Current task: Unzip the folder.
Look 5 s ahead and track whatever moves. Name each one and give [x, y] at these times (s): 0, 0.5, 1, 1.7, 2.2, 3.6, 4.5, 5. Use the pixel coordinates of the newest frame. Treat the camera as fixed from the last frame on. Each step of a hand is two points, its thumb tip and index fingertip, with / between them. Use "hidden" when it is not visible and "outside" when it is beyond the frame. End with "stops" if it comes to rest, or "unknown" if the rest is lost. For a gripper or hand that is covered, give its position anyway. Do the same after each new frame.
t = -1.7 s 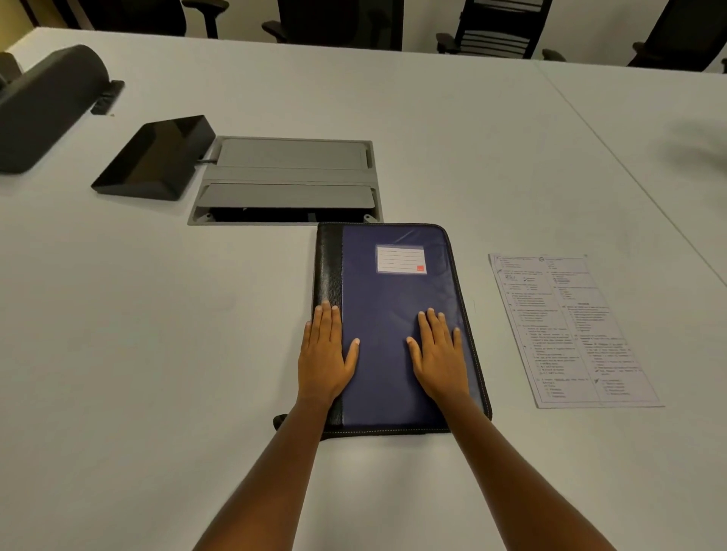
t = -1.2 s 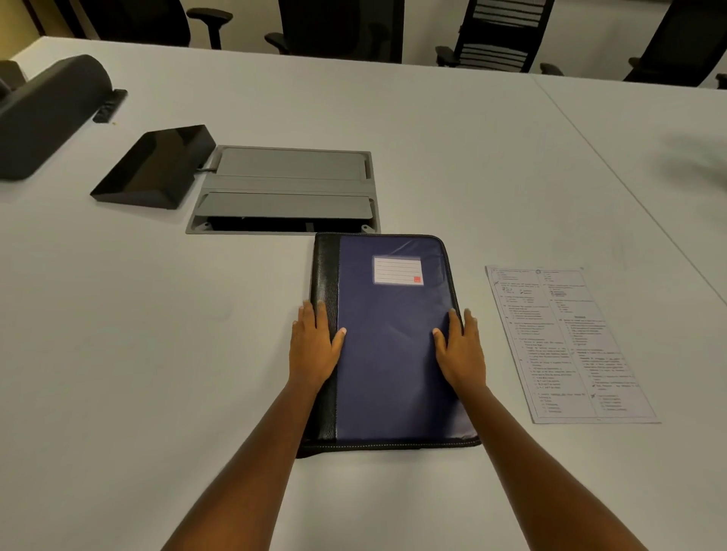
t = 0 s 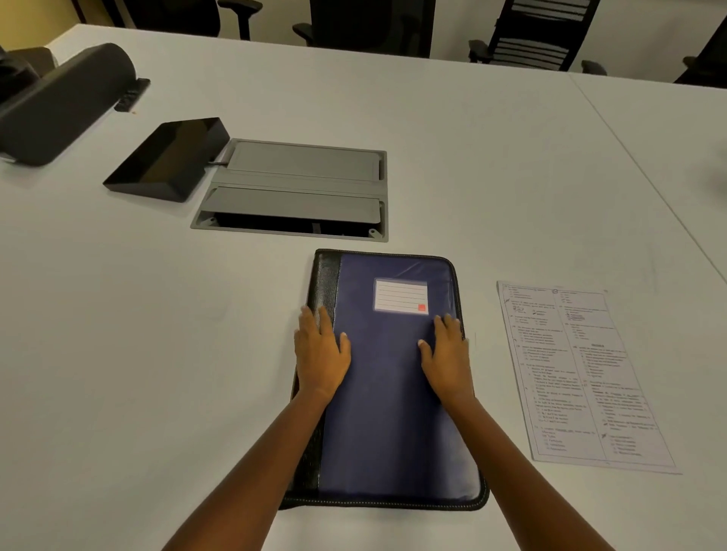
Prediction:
blue and black zip folder: [386, 369] [387, 366] [390, 353] [388, 353] [387, 356] [379, 363] [378, 364] [378, 369]
left hand: [341, 328]/[318, 302] [356, 297]/[337, 269] [361, 306]/[342, 285] [360, 292]/[339, 262] [361, 292]/[339, 261] [414, 303]/[395, 273] [416, 301]/[396, 270] [428, 329]/[409, 295]
right hand: [423, 338]/[439, 313] [369, 267]/[359, 256] [333, 251]/[326, 253] [371, 246]/[364, 251] [419, 250]/[411, 254] [457, 265]/[451, 268] [469, 330]/[463, 332] [468, 331]/[463, 328]

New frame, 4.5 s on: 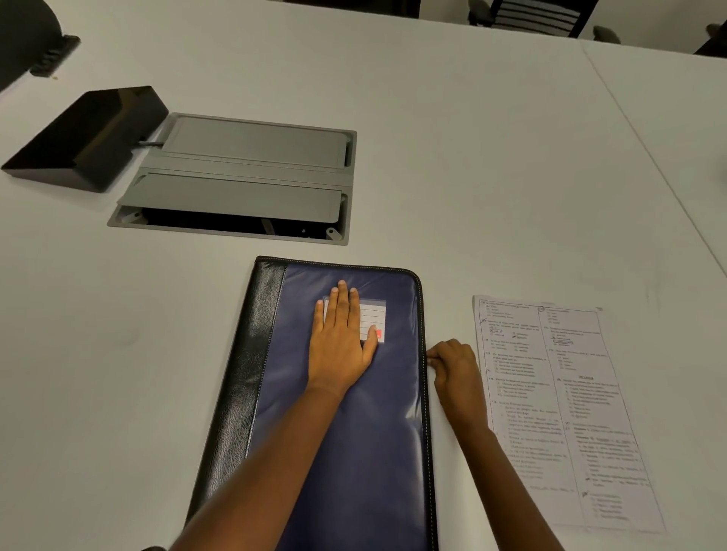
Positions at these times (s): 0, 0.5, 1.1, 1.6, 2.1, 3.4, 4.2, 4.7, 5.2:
blue and black zip folder: [324, 398] [322, 406] [323, 409] [322, 408] [321, 414] [321, 399] [322, 402] [332, 381] [339, 360]
left hand: [372, 322]/[350, 282] [383, 358]/[364, 316] [392, 387]/[373, 343] [391, 386]/[372, 342] [393, 449]/[378, 396] [406, 451]/[383, 393] outside/[414, 440] [441, 518]/[435, 423] [465, 473]/[446, 391]
right hand: [435, 357]/[428, 359] [433, 359]/[427, 354] [442, 381]/[433, 379] [444, 428]/[435, 429] [441, 456]/[436, 448] [450, 441]/[440, 434] [449, 450]/[441, 442] [478, 448]/[468, 443] [488, 479]/[482, 471]

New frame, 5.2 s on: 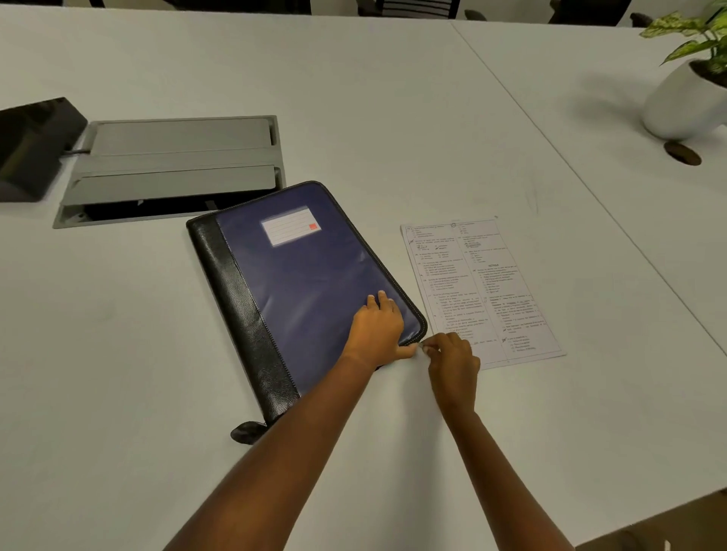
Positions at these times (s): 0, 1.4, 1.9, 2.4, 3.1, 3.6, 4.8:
left hand: [415, 345]/[390, 293] [373, 365]/[360, 325] [331, 394]/[306, 331] [332, 393]/[308, 334] [323, 388]/[303, 336] [321, 377]/[307, 341] [340, 375]/[322, 340]
right hand: [433, 346]/[429, 345] [389, 371]/[390, 366] [387, 366]/[389, 366] [405, 358]/[400, 360] [391, 360]/[389, 363] [419, 343]/[416, 345] [388, 358]/[386, 361]

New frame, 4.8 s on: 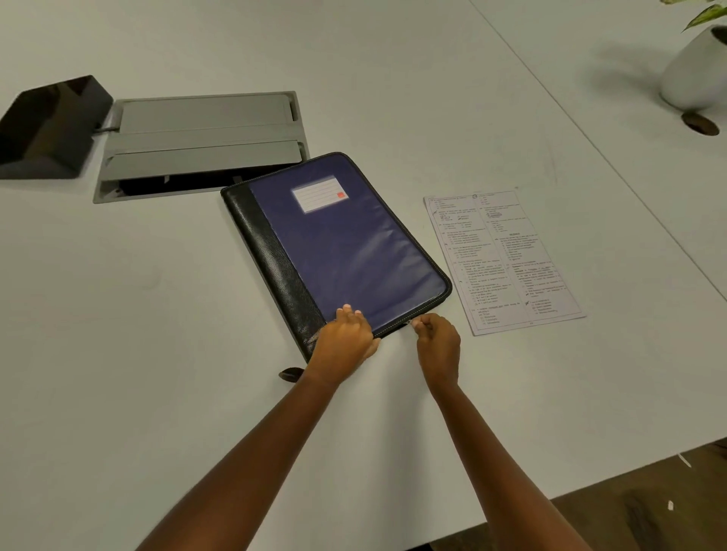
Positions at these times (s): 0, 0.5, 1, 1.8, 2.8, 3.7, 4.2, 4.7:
left hand: [375, 335]/[356, 304] [388, 312]/[389, 295] [384, 313]/[390, 306] [407, 300]/[407, 312] [358, 350]/[352, 306] [302, 333]/[291, 324] [304, 334]/[296, 339] [298, 329]/[286, 321]
right hand: [420, 319]/[417, 323] [418, 320]/[420, 324] [443, 302]/[443, 307] [403, 330]/[403, 335] [366, 353]/[366, 352] [356, 356]/[354, 365] [319, 384]/[316, 386] [327, 358]/[337, 369]

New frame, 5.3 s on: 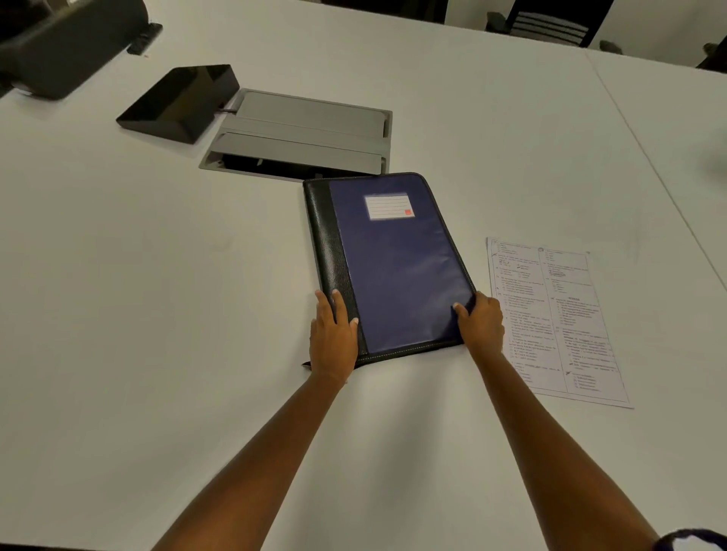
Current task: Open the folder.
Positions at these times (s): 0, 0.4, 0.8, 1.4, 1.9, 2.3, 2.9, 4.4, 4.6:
blue and black zip folder: [389, 264] [387, 266] [390, 265] [360, 258] [305, 257] [290, 261] [298, 269] [288, 265] [286, 269]
left hand: [355, 315]/[332, 288] [340, 311]/[323, 282] [335, 308]/[319, 280] [419, 180]/[388, 139] [234, 180]/[204, 110] [247, 235]/[217, 182] [294, 294]/[272, 260] [206, 314]/[154, 306] [184, 313]/[134, 303]
right hand: [458, 303]/[476, 297] [448, 319]/[471, 318] [455, 314]/[475, 313] [413, 208]/[391, 216] [339, 253]/[334, 253] [347, 306]/[357, 284] [359, 312]/[368, 283] [399, 320]/[408, 291] [384, 328]/[402, 303]

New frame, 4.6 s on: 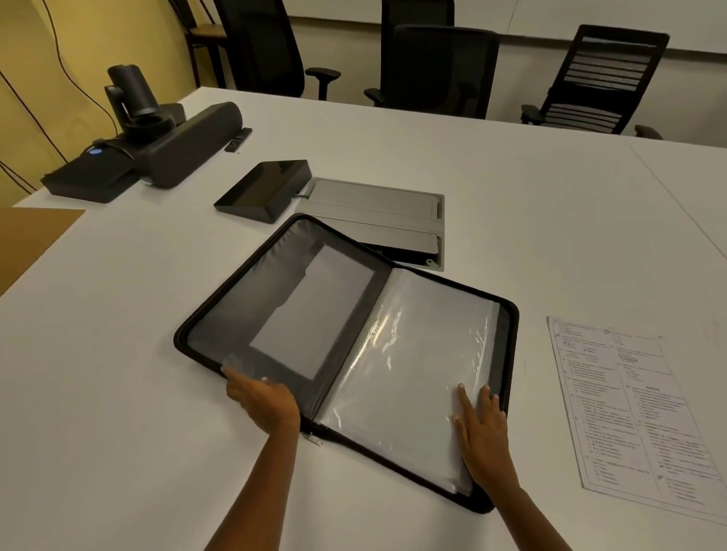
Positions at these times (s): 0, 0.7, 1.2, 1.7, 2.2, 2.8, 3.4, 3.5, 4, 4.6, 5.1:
blue and black zip folder: [358, 343] [371, 330] [382, 327] [384, 325] [384, 324] [409, 320] stops
left hand: [264, 381]/[223, 369] [332, 381]/[288, 376] [332, 370]/[292, 361] [337, 368]/[302, 352] [351, 390]/[315, 370] [351, 350]/[328, 321] [343, 371]/[319, 345] [343, 373]/[319, 345] [340, 367]/[320, 338] [437, 411]/[421, 382] [592, 440]/[583, 404]
right hand: [452, 409]/[468, 383] [460, 383]/[475, 354] [471, 405]/[494, 375] [504, 386]/[518, 361] [516, 383]/[540, 362] [523, 424]/[556, 408] [491, 391]/[518, 372] [488, 393]/[516, 374] [480, 410]/[519, 393] [504, 435]/[521, 410] [664, 471]/[673, 454]

